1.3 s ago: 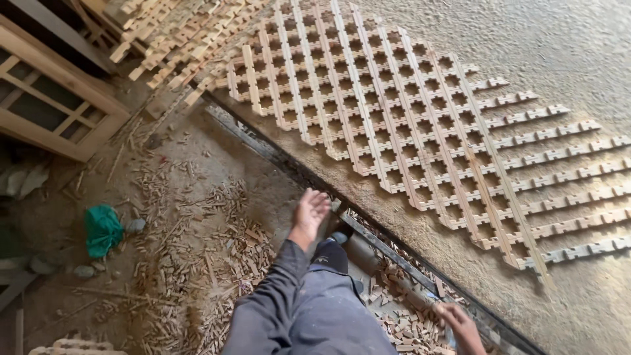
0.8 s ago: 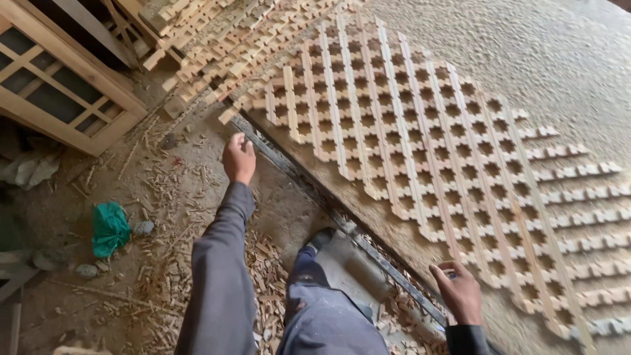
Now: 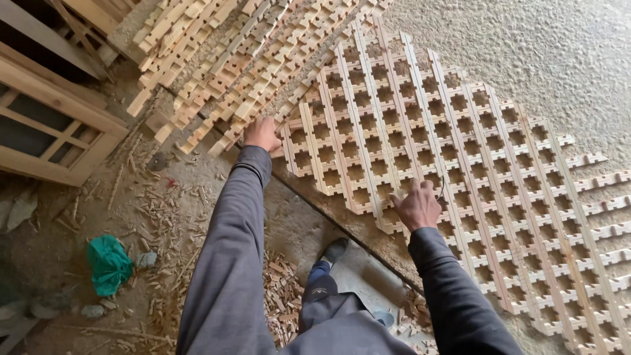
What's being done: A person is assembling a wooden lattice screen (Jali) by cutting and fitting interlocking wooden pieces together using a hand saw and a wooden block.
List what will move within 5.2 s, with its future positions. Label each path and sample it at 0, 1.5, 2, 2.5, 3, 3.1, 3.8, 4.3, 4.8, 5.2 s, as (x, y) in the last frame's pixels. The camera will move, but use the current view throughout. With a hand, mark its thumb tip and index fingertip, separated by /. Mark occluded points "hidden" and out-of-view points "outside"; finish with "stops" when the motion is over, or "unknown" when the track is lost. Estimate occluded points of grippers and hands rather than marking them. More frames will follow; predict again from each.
short notched wooden piece: hidden (245, 94) (273, 105) (366, 159) stops
left hand: (276, 141)/(271, 130) (232, 121)/(222, 117) (273, 139)/(260, 137) (366, 173)/(351, 153) (367, 186)/(354, 149) (367, 186)/(351, 149) (457, 244)/(446, 195) outside/(608, 310) (610, 350)/(590, 298) (608, 347)/(584, 295)
right hand: (393, 197)/(411, 189) (395, 194)/(404, 193) (402, 202)/(413, 202) (426, 218)/(444, 216) (485, 247)/(503, 249) (484, 251)/(502, 251) (549, 332)/(535, 324) outside outside outside

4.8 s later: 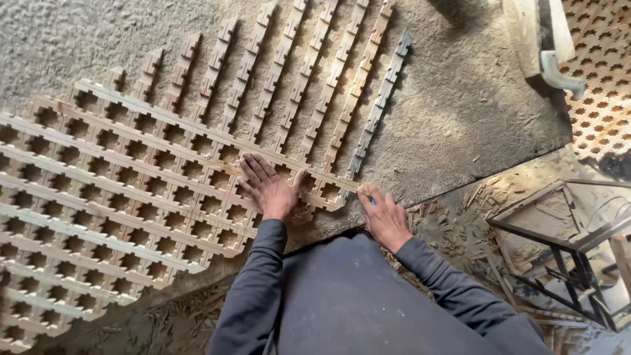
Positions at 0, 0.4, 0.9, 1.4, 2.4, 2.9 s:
blue tape measure: (372, 200) (367, 194) (394, 175) (423, 155) stops
hand saw with wooden block: (540, 35) (540, 35) (540, 35) (536, 3) (290, 158) (240, 208)
left hand: (305, 174)/(257, 157) (305, 171)/(257, 155) (277, 202)/(232, 202) (273, 205)/(222, 203) (245, 258)/(203, 272) (248, 284)/(213, 299)
right hand: (370, 215)/(362, 194) (355, 210)/(353, 194) (401, 152)/(406, 138) (506, 44)/(568, 5) (325, 203)/(310, 158) (284, 233)/(260, 199)

